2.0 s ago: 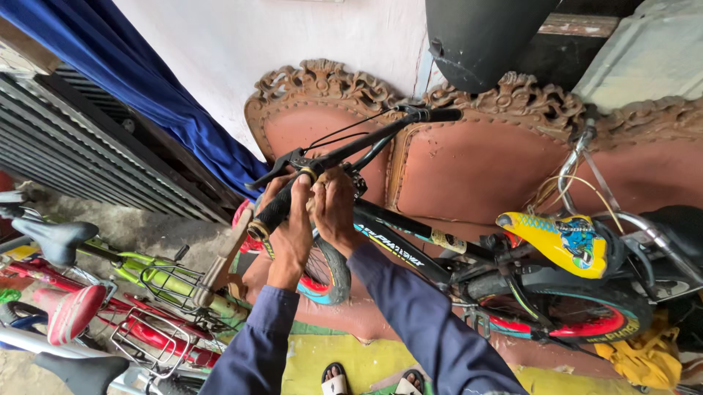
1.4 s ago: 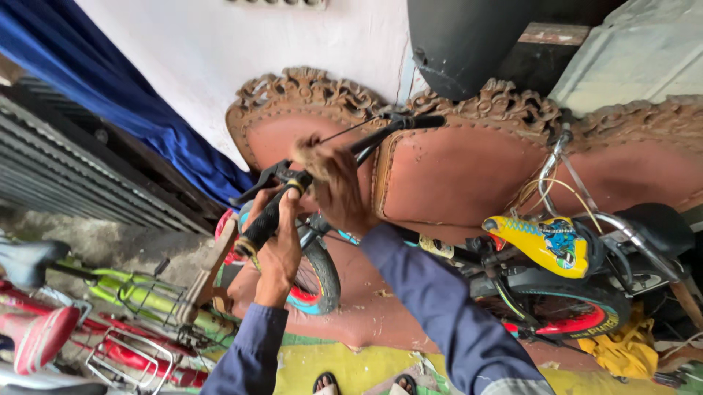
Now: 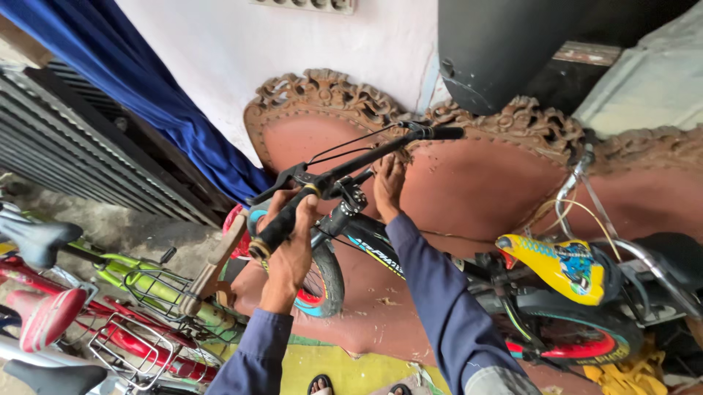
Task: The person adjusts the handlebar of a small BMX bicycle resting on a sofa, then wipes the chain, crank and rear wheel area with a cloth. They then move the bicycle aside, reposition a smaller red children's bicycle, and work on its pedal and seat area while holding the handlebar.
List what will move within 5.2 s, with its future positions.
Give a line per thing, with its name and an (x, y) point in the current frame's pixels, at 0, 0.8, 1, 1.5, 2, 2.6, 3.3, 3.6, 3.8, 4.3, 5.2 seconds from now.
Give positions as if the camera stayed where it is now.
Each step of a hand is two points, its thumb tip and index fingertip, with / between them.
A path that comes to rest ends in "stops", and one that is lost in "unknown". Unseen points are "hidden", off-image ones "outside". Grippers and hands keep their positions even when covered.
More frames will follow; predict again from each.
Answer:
black BMX bicycle with yellow saddle: (453, 266) (429, 260) (436, 267) (437, 256) (444, 256) (446, 258) (421, 258) (408, 258) (406, 255) (408, 256) (434, 259)
small brown cloth: (395, 159) (344, 195) (395, 198) (379, 229) (486, 265) (522, 288) (369, 220) hidden hidden hidden (401, 207)
left hand: (312, 196)/(306, 192) (315, 193)/(306, 195) (317, 193)/(305, 196) (308, 195)/(298, 194) (305, 195)/(300, 197) (302, 191)/(302, 196) (320, 198)/(309, 197) (326, 198)/(309, 197) (326, 197)/(309, 195) (327, 196)/(311, 196) (312, 196)/(306, 199)
right hand: (388, 146)/(383, 150) (338, 201)/(334, 188) (396, 196)/(394, 198) (372, 239)/(376, 216) (475, 283)/(475, 269) (510, 282)/(509, 281) (372, 233)/(371, 216) (336, 238)/(327, 226) (317, 218)/(316, 209) (335, 207)/(324, 200) (396, 206)/(394, 199)

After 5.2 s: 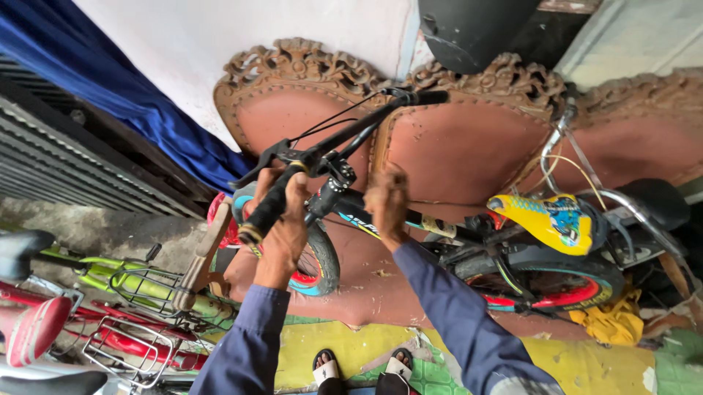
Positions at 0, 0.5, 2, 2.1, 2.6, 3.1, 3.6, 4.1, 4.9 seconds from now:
black BMX bicycle with yellow saddle: (431, 227) (456, 228) (424, 229) stops
small brown cloth: (390, 179) (395, 211) (516, 284) (523, 286) (511, 285) (526, 301) (444, 282) (448, 286) (474, 285)
left hand: (299, 176)/(293, 179) (290, 175)/(290, 181) (456, 262)/(462, 224) (456, 262)/(461, 224) (453, 261)/(459, 223) stops
right hand: (385, 179)/(382, 171) (386, 223)/(389, 198) (507, 287)/(517, 281) (505, 282)/(511, 282) (502, 286)/(512, 279) (541, 304)/(533, 292) (434, 285)/(428, 275) (445, 287)/(439, 282) (470, 269)/(469, 272)

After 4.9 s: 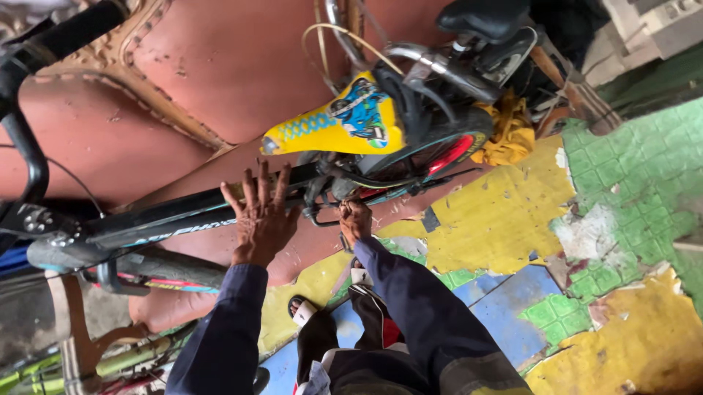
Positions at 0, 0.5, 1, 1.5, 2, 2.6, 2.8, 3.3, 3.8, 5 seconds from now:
small brown cloth: (350, 206) (399, 193) (423, 177) (399, 179) (334, 200) (275, 208) (275, 210) (274, 214) (118, 304) (117, 293)
left hand: (300, 207)/(285, 164) (300, 209)/(283, 164) (298, 209)/(283, 164) (299, 205)/(284, 163) (268, 209)/(255, 169) (240, 220)/(217, 180) (240, 219)/(218, 179) (250, 238)/(223, 199) (100, 302)/(106, 286) (129, 299)/(104, 288)
right hand: (339, 193)/(339, 197) (407, 175)/(403, 176) (416, 163)/(417, 158) (385, 172)/(387, 179) (333, 204)/(332, 191) (255, 211)/(261, 190) (198, 234)/(206, 205) (266, 221)/(268, 214) (141, 306)/(125, 285) (171, 213)/(165, 180)

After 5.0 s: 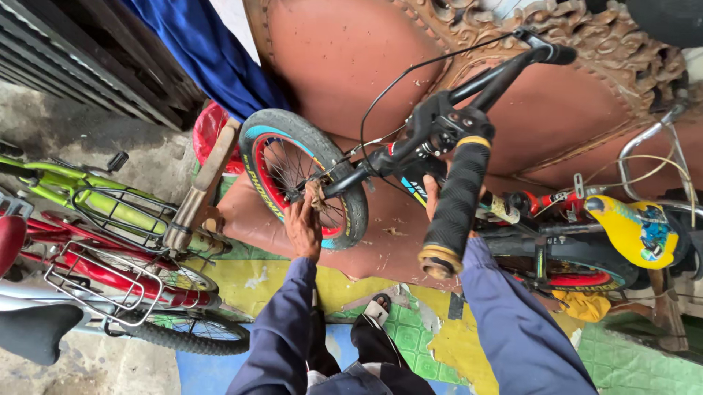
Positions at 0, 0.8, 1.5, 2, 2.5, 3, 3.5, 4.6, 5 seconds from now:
black BMX bicycle with yellow saddle: (492, 204) (492, 208) (486, 207) (486, 207) (486, 207) (486, 207) (459, 193) stops
small brown cloth: (314, 195) (298, 198) (359, 249) (363, 185) (377, 203) (392, 221) (491, 204) (596, 259) (609, 256)
left hand: (316, 206)/(311, 185) (308, 198)/(311, 192) (365, 243)/(362, 235) (372, 233)/(359, 210) (331, 276)/(320, 257) (392, 262)/(383, 243) (470, 209)/(479, 178) (460, 200)/(453, 172) (464, 201)/(458, 172)
right hand: (424, 178)/(449, 156) (428, 183)/(448, 157) (369, 254)/(367, 235) (359, 171)/(357, 170) (344, 170)/(336, 172) (405, 208)/(390, 223) (496, 212)/(501, 194) (582, 253)/(589, 246) (608, 251)/(615, 247)

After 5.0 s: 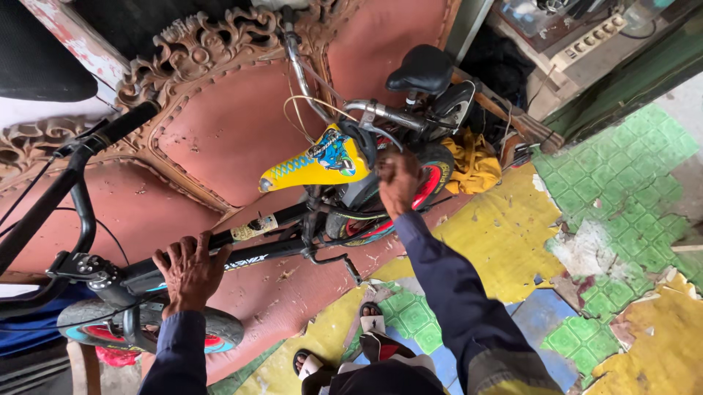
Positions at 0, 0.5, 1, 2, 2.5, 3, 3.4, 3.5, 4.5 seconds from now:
small brown cloth: (389, 165) (383, 170) (367, 215) (356, 235) (341, 242) (297, 256) (393, 251) (413, 258) (456, 305)
right hand: (384, 162)/(385, 155) (392, 179)/(394, 166) (365, 220)/(364, 202) (357, 234)/(356, 233) (336, 235)/(337, 238) (299, 258)/(299, 262) (388, 246)/(389, 242) (407, 249)/(417, 246) (462, 290)/(465, 281)

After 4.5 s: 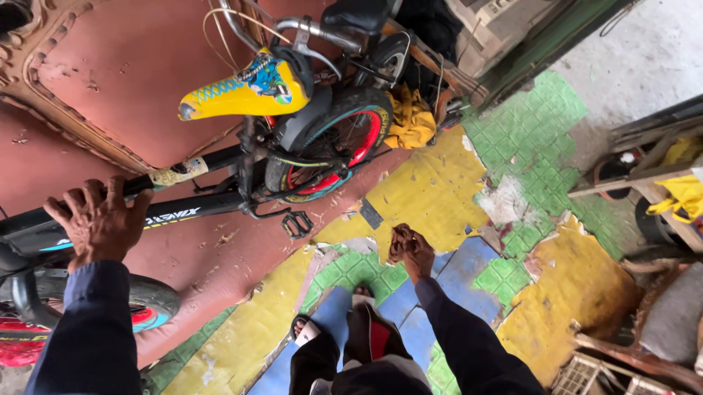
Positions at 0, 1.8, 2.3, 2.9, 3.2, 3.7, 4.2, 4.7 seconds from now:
black BMX bicycle with yellow saddle: (170, 178) (238, 191) (228, 167) (228, 181) (225, 181) (221, 171) stops
small brown cloth: (399, 245) (337, 183) (306, 190) (350, 170) (340, 178) (328, 182) (337, 161) (348, 129)
left hand: (154, 188)/(120, 181) (233, 192)/(201, 187) (235, 180)/(201, 181) (266, 190)/(242, 184) (294, 196)/(293, 192) (290, 189)/(290, 187) (300, 184)/(296, 182) (296, 185)/(294, 181)
right hand: (404, 230)/(407, 222) (335, 188)/(330, 186) (306, 195)/(304, 189) (348, 175)/(346, 170) (342, 184)/(334, 181) (336, 188)/(336, 182) (340, 161)/(341, 152) (354, 133)/(355, 127)

